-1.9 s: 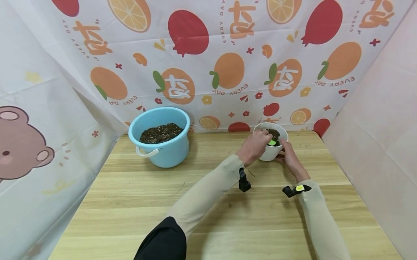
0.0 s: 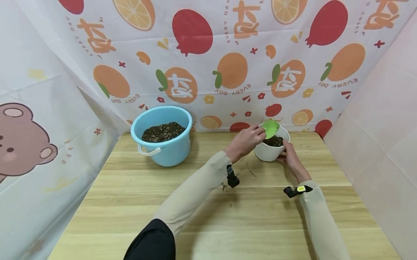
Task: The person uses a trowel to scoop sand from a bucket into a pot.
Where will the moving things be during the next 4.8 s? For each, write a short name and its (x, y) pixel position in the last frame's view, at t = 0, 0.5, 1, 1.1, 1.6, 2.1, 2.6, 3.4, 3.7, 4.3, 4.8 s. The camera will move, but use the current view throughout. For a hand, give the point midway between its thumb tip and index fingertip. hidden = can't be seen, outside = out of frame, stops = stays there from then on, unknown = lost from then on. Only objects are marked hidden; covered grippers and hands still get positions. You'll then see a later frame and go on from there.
green trowel with wooden handle: (268, 130) (264, 126) (254, 117) (250, 115) (233, 111) (211, 109) (191, 108) (168, 111) (160, 114) (155, 120) (152, 127)
left hand: (253, 135) (247, 130) (236, 124) (234, 123) (214, 119) (192, 118) (173, 117) (149, 120) (142, 122) (136, 127) (134, 131)

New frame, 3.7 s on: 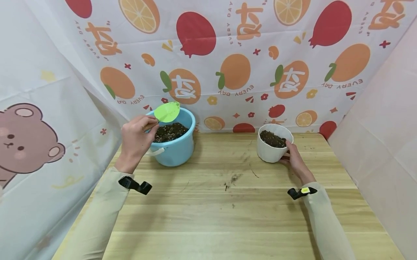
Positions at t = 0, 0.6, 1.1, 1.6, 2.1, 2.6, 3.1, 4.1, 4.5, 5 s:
green trowel with wooden handle: (164, 114) (159, 120) (156, 127) (156, 132) (158, 136) (160, 138) (160, 139) (162, 139) stops
left hand: (146, 122) (140, 127) (138, 131) (137, 133) (136, 137) (136, 135) (140, 132) stops

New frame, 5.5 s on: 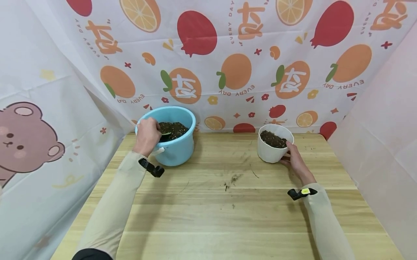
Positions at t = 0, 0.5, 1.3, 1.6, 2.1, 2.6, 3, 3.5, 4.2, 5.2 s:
green trowel with wooden handle: (164, 134) (163, 134) (163, 134) (164, 132) (164, 130) (164, 129) (164, 128) (164, 127) (163, 126) (164, 121)
left hand: (144, 133) (141, 132) (143, 133) (144, 132) (145, 127) (145, 128) (146, 127) (146, 127) (145, 127) (147, 123)

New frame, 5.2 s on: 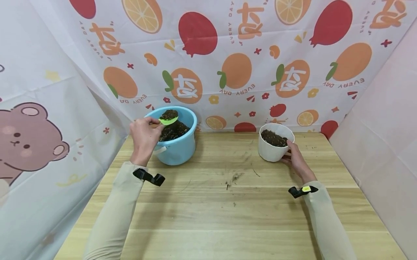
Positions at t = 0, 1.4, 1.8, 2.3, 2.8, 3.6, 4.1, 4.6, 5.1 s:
green trowel with wooden handle: (166, 120) (184, 116) (191, 117) (198, 116) (204, 116) (212, 115) (217, 117) (226, 119) (236, 120)
left hand: (149, 123) (168, 118) (175, 119) (182, 119) (189, 118) (197, 119) (203, 120) (212, 123) (221, 124)

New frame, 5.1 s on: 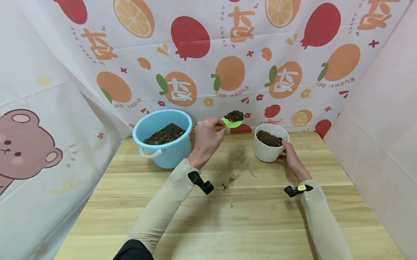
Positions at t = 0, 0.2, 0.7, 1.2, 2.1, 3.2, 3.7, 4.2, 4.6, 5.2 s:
green trowel with wooden handle: (230, 122) (232, 123) (240, 126) (247, 130) (257, 136) (264, 140) (266, 141) stops
left hand: (216, 125) (218, 126) (226, 130) (232, 133) (243, 138) (249, 139) (251, 140) (250, 140) (250, 139) (256, 138)

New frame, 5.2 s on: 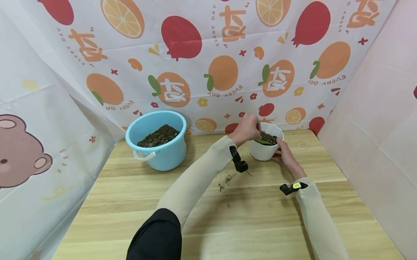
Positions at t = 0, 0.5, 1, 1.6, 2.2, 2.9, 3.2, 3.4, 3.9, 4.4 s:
green trowel with wooden handle: (263, 139) (262, 134) (261, 129) (258, 126) (255, 123) (241, 120) (228, 121) (216, 121) (187, 119) (164, 122)
left hand: (250, 137) (250, 129) (246, 122) (239, 121) (239, 123) (224, 126) (211, 126) (199, 126) (169, 125) (146, 127)

